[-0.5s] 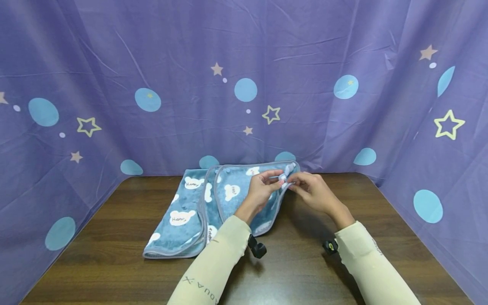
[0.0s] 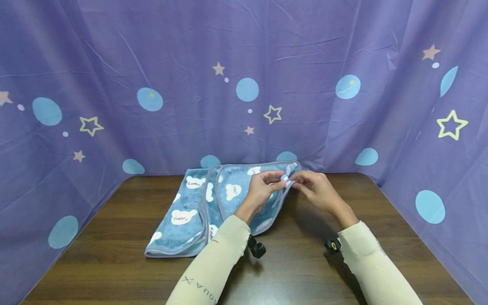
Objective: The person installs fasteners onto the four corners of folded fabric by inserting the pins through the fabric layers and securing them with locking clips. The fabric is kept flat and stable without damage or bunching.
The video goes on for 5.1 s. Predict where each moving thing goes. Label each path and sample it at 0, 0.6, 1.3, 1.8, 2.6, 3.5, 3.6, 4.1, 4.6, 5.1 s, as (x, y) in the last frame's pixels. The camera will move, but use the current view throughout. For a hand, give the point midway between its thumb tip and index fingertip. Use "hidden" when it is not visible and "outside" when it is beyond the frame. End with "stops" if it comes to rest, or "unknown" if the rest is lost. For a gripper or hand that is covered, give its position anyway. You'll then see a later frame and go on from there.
blue bear-print fleece blanket: (223, 203) (223, 204) (233, 204) (233, 204) (236, 204) stops
small lavender fastener clip: (285, 179) (289, 180) (302, 195) (310, 208) (314, 219) stops
left hand: (280, 178) (281, 179) (223, 180) (186, 190) (169, 205) stops
right hand: (286, 184) (289, 185) (302, 198) (312, 213) (314, 217) (233, 177) (226, 176) (214, 173) (206, 180) (212, 180)

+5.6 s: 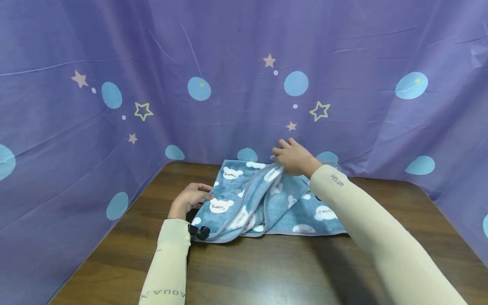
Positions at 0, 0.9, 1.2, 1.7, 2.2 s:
right hand: (274, 167) (336, 212) (335, 228) (334, 242) (333, 248)

